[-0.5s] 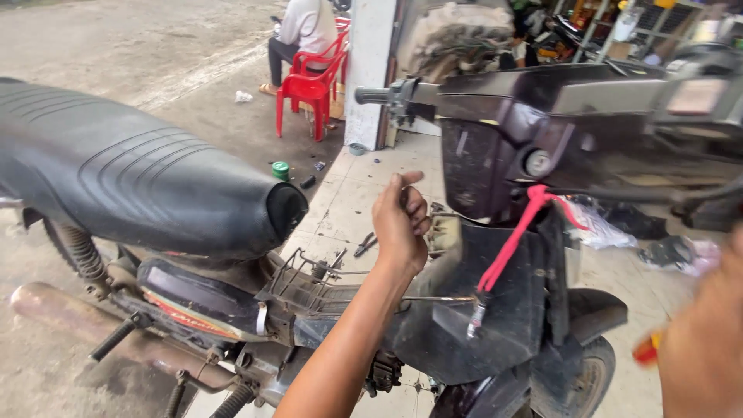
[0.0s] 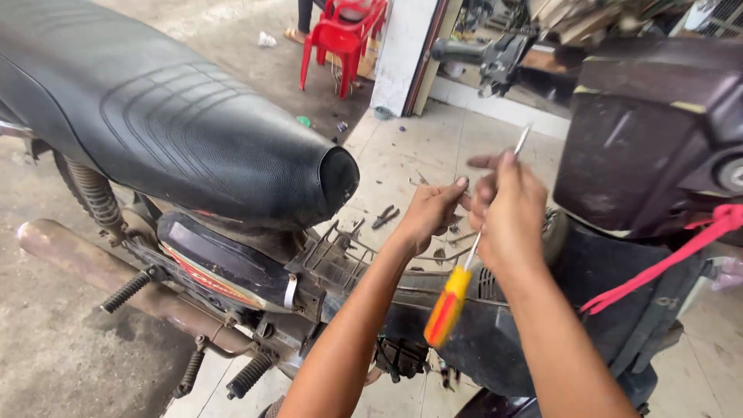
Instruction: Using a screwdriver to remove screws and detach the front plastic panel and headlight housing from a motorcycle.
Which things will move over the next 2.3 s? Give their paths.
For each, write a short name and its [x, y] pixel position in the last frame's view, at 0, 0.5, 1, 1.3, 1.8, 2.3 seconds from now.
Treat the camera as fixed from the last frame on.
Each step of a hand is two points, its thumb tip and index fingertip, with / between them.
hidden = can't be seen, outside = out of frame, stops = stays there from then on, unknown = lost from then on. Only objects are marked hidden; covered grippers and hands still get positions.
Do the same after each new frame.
screwdriver with yellow and red handle: [454, 290] [438, 233] [445, 228] [440, 243] [435, 235] [435, 207]
left hand: [463, 182]/[466, 211] [455, 228]/[452, 232] [461, 230]/[440, 237] [456, 222]/[458, 238] [449, 208]/[453, 230] [443, 206]/[440, 236]
right hand: [513, 157]/[474, 166] [505, 123]/[484, 128] [496, 127]/[485, 131] [498, 125]/[487, 125] [497, 132]/[497, 117] [495, 125]/[483, 124]

